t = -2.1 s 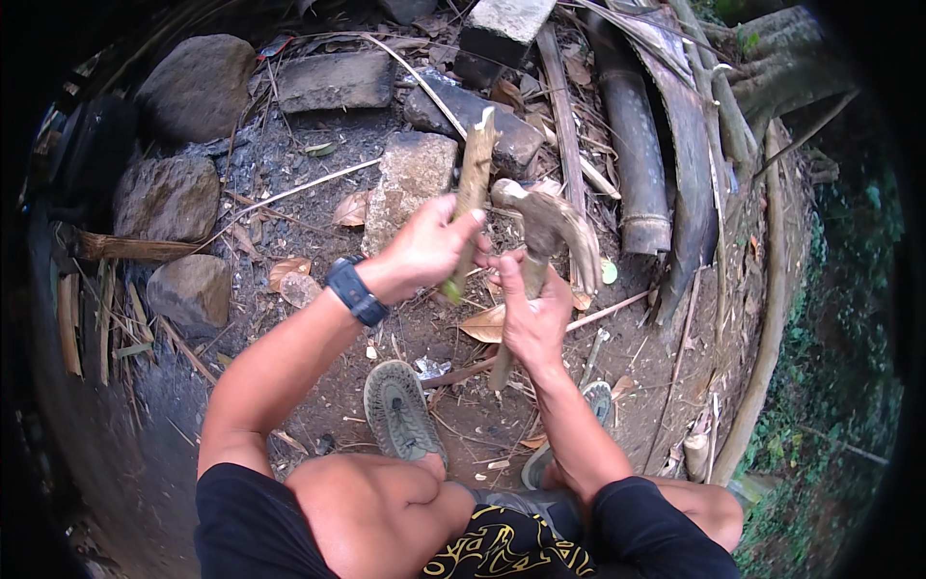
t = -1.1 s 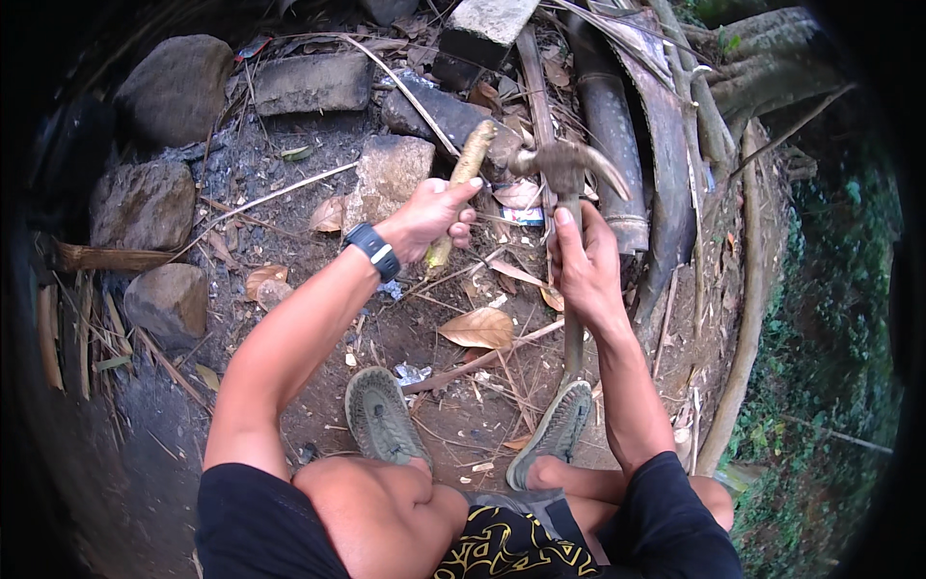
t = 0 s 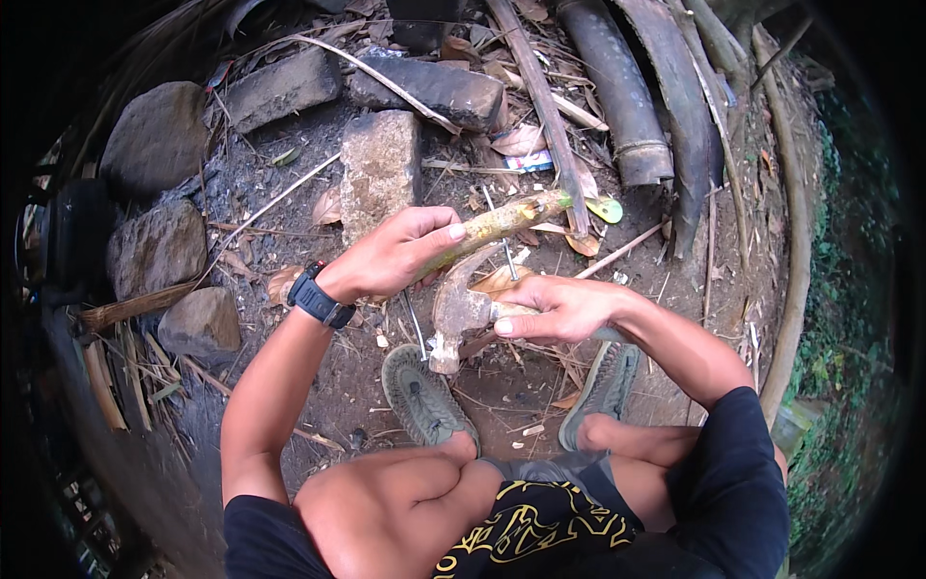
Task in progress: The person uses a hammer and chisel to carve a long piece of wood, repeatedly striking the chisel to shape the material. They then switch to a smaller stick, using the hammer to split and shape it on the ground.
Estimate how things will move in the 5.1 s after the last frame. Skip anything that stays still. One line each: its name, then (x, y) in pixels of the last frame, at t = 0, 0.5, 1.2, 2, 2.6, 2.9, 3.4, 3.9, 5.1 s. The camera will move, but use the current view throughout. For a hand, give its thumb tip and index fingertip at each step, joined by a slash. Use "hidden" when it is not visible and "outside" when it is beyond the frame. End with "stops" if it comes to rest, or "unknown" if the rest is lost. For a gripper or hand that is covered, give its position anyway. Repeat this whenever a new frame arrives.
claw hammer: (499, 311) (496, 294) (500, 291) (443, 99) (363, 145) (392, 186) (404, 205) (304, 142) (426, 138)
short wooden stick with nails: (475, 232) (463, 226) (460, 228) (368, 146) (330, 196) (345, 198) (351, 208) (355, 223) (305, 255)
left hand: (464, 229)/(451, 255) (455, 233)/(460, 232) (447, 236)/(427, 229) (366, 149)/(361, 177) (327, 222)/(324, 212) (344, 219)/(344, 226) (346, 209)/(349, 216) (356, 230)/(370, 242) (311, 274)/(314, 290)
right hand: (500, 330)/(516, 341) (495, 302)/(508, 329) (501, 308)/(502, 296) (492, 69)/(500, 62) (414, 137)/(429, 137) (445, 192)/(469, 191) (458, 201)/(481, 201) (315, 98)/(346, 85) (501, 112)/(523, 88)

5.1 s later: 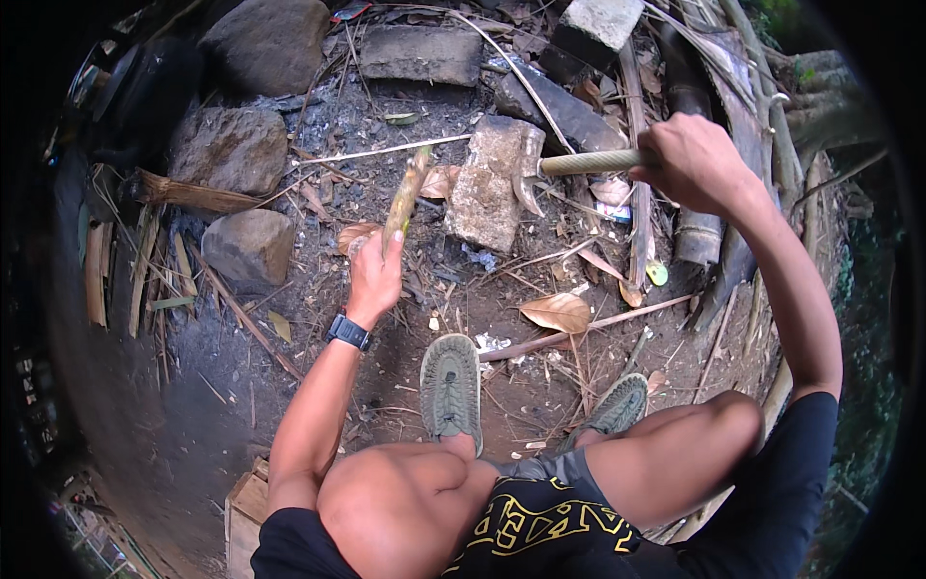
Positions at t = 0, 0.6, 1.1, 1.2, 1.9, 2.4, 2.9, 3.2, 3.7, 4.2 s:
claw hammer: (572, 164) (575, 210) (557, 225) (554, 224) (589, 261) (632, 377) (647, 373) (649, 379) (652, 297) (704, 211)
short wooden stick with nails: (398, 214) (457, 174) (480, 187) (478, 187) (492, 233) (538, 355) (544, 373) (546, 378) (552, 271) (524, 190)
left hand: (400, 235)/(391, 251) (452, 197)/(439, 200) (470, 207)/(456, 199) (470, 210)/(455, 206) (487, 270)/(472, 262) (532, 421)/(503, 418) (540, 430)/(521, 427) (543, 437)/(521, 436) (560, 339)/(534, 357) (516, 212)/(490, 197)
right hand: (640, 172)/(660, 162) (569, 262)/(568, 270) (546, 281)/(549, 283) (546, 284)/(549, 284) (608, 330)/(612, 318) (647, 443)/(656, 448) (660, 441)/(661, 437) (664, 451)/(661, 444) (655, 376)/(670, 385) (694, 269)/(701, 288)

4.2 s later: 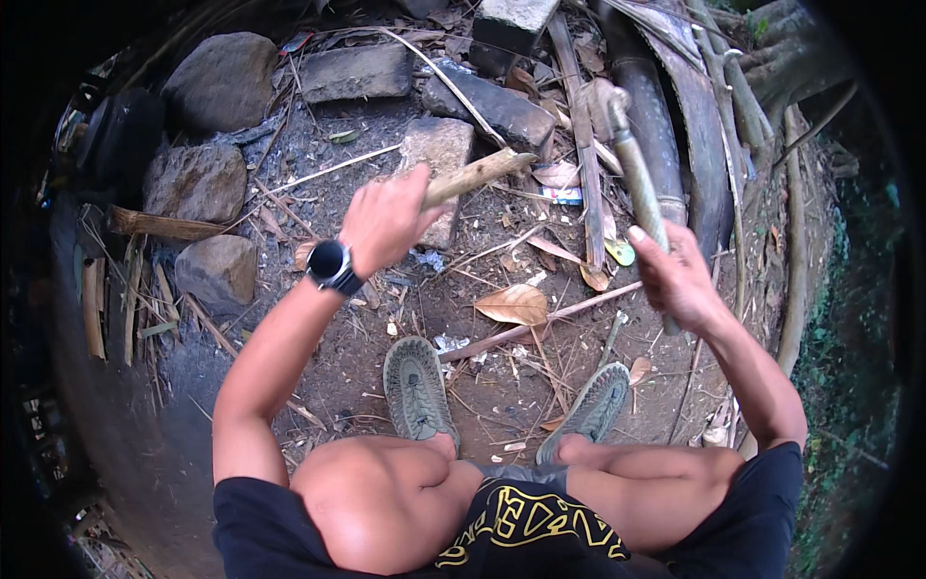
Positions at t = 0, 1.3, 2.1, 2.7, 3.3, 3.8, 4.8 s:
claw hammer: (634, 166) (501, 263) (558, 239) (522, 216) (520, 220) (549, 203) (504, 203)
short wooden stick with nails: (449, 185) (384, 139) (410, 145) (421, 150) (392, 172) (411, 153) (382, 154)
left hand: (443, 208)/(416, 197) (365, 152)/(389, 140) (430, 174)/(436, 146) (432, 184)/(427, 168) (387, 133)/(352, 148) (418, 130)/(370, 130) (380, 125)/(339, 132)
right hand: (633, 231)/(648, 252) (525, 306)/(529, 321) (577, 258)/(590, 264) (547, 236)/(562, 240) (560, 252)/(556, 242) (604, 234)/(601, 231) (550, 228)/(542, 205)

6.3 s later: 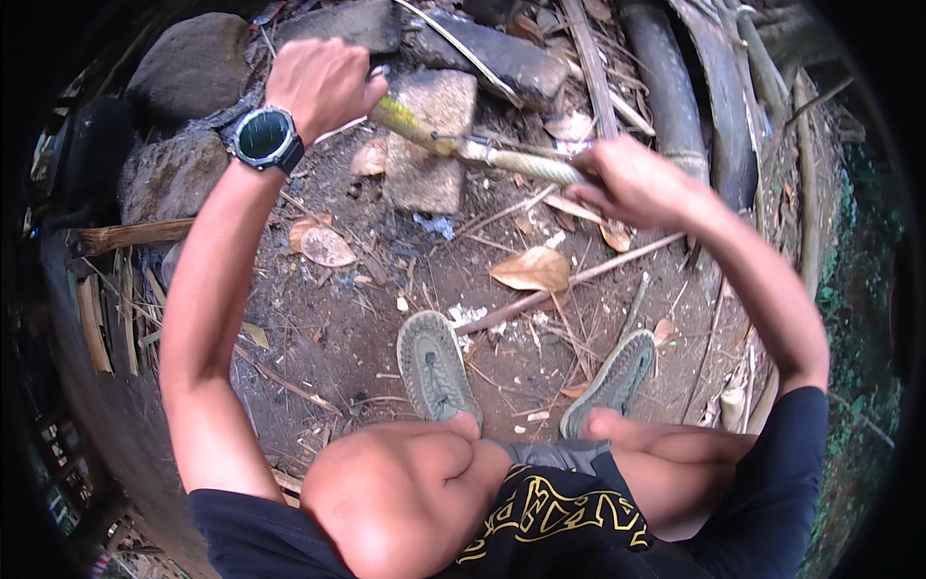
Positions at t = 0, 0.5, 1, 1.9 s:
claw hammer: (524, 164) (546, 192) (534, 208) (569, 202)
short wooden stick with nails: (391, 114) (351, 139) (397, 152) (481, 110)
left hand: (376, 66)/(329, 89) (323, 117)/(281, 156) (388, 192)/(375, 199) (439, 129)/(467, 180)
right hand: (579, 192)/(587, 175) (581, 229)/(586, 214) (549, 248)/(555, 234) (556, 224)/(552, 211)

